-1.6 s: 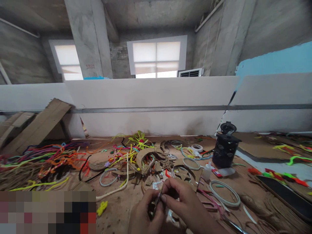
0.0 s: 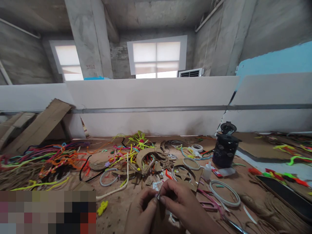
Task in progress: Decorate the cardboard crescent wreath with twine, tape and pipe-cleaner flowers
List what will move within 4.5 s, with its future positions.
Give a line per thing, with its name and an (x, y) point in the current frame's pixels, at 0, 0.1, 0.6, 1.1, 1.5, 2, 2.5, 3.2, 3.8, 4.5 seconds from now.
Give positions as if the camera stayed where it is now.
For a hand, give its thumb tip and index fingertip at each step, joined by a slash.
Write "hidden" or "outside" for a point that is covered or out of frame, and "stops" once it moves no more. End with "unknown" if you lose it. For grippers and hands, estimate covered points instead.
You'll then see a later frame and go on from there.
cardboard crescent: (159, 216) (159, 216) (159, 215) (160, 213) (161, 210) (161, 210) (162, 210) (161, 209) (162, 208) (157, 203)
left hand: (161, 195)/(160, 200) (161, 194)/(160, 198) (161, 193)/(160, 198) (161, 195)/(162, 199) (161, 196)/(163, 198) (162, 196)/(164, 199) (163, 196)/(165, 199) (162, 195)/(163, 198) (162, 196)/(163, 199) (155, 188)/(155, 191)
right hand: (163, 199)/(162, 201) (163, 199)/(163, 201) (162, 200)/(162, 200) (164, 200)/(163, 199) (164, 200)/(164, 198) (164, 200)/(164, 198) (165, 201)/(165, 199) (164, 198)/(165, 202) (166, 200)/(166, 201) (173, 189)/(173, 191)

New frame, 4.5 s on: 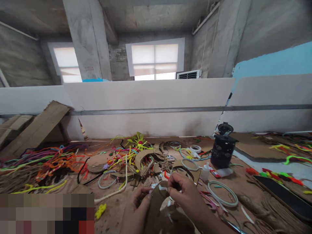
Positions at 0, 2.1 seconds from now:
cardboard crescent: (155, 205) (141, 192)
white tape backing strip: (163, 188) (234, 207)
left hand: (153, 189)/(153, 193) (145, 189)/(145, 184)
right hand: (171, 190)/(171, 192) (230, 189)/(233, 193)

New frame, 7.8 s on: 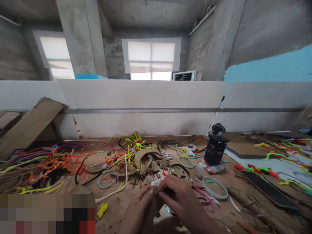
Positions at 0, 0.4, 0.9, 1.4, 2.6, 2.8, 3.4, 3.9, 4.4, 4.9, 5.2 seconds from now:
cardboard crescent: (153, 207) (156, 204) (158, 202) (160, 201) (164, 208) (163, 205) (163, 207) (163, 210) (164, 210) (162, 208) (161, 209)
left hand: (158, 187)/(160, 192) (157, 190)/(161, 189) (157, 191)/(161, 191) (157, 192)/(160, 191) (163, 194)/(166, 196) (162, 193)/(164, 195) (162, 195)/(164, 199) (162, 199)/(166, 204) (161, 200)/(163, 203) (160, 201)/(162, 202) (159, 199)/(159, 203)
right hand: (161, 191)/(160, 196) (165, 191)/(163, 192) (167, 191)/(165, 192) (170, 191)/(167, 192) (169, 198)/(166, 193) (170, 198)/(167, 193) (170, 196)/(169, 192) (168, 201)/(165, 196) (169, 201)/(164, 193) (168, 198)/(165, 196) (167, 199)/(165, 198)

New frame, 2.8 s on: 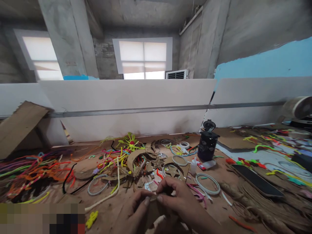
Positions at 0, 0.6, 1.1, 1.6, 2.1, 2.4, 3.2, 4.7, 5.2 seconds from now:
cardboard crescent: (153, 210) (153, 211) (153, 214) (154, 215) (153, 212) (152, 214) (144, 199) (128, 193) (124, 210)
piece of twine: hidden hidden hidden hidden hidden hidden (152, 185) (142, 143) (124, 175)
left hand: (152, 196)/(155, 198) (153, 199)/(155, 203) (153, 203)/(157, 207) (152, 204)/(155, 207) (151, 205)/(153, 206) (150, 203)/(151, 207) (141, 191)/(141, 195) (126, 186)/(128, 188) (122, 191)/(123, 202)
right hand: (161, 201)/(158, 195) (161, 198)/(160, 194) (159, 204)/(157, 199) (160, 205)/(155, 196) (159, 201)/(157, 199) (158, 202)/(156, 201) (163, 189)/(162, 188) (151, 135)/(147, 132) (131, 168)/(130, 163)

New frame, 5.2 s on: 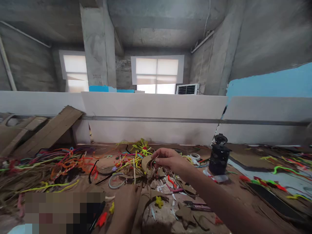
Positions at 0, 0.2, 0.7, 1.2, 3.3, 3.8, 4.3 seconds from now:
piece of twine: (149, 166) (148, 169) (154, 169) (172, 180) (171, 184) (168, 181) (156, 170)
left hand: (141, 185)/(141, 194) (142, 172)/(146, 173) (143, 163)/(140, 169) (170, 177)/(171, 182) (177, 185)/(174, 194) (172, 181)/(169, 190) (156, 172)/(156, 171)
right hand: (155, 161)/(153, 159) (154, 166)/(152, 163) (171, 177)/(172, 177) (176, 187)/(173, 188) unknown

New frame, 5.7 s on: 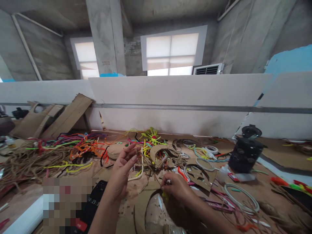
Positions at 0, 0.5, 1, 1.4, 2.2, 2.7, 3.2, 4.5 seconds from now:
cardboard crescent: (143, 198) (143, 198) (143, 198) (149, 203) (165, 193) (167, 192) (169, 183) (175, 181)
piece of twine: (134, 149) (133, 160) hidden hidden (161, 174) (161, 175) (162, 169) (163, 172)
left hand: (138, 155)/(135, 145) (137, 161)/(136, 157) (145, 172)/(143, 175) (154, 183)/(151, 184) (160, 179)/(161, 178) (165, 174)/(162, 179) (160, 170)/(158, 174) (163, 172)/(160, 175)
right hand: (166, 188)/(163, 188) (167, 187)/(164, 187) (166, 185)/(164, 186) (166, 183)/(166, 185) (166, 176)/(166, 176) (163, 179)/(164, 177) (169, 169)/(169, 165) (167, 180)/(164, 176)

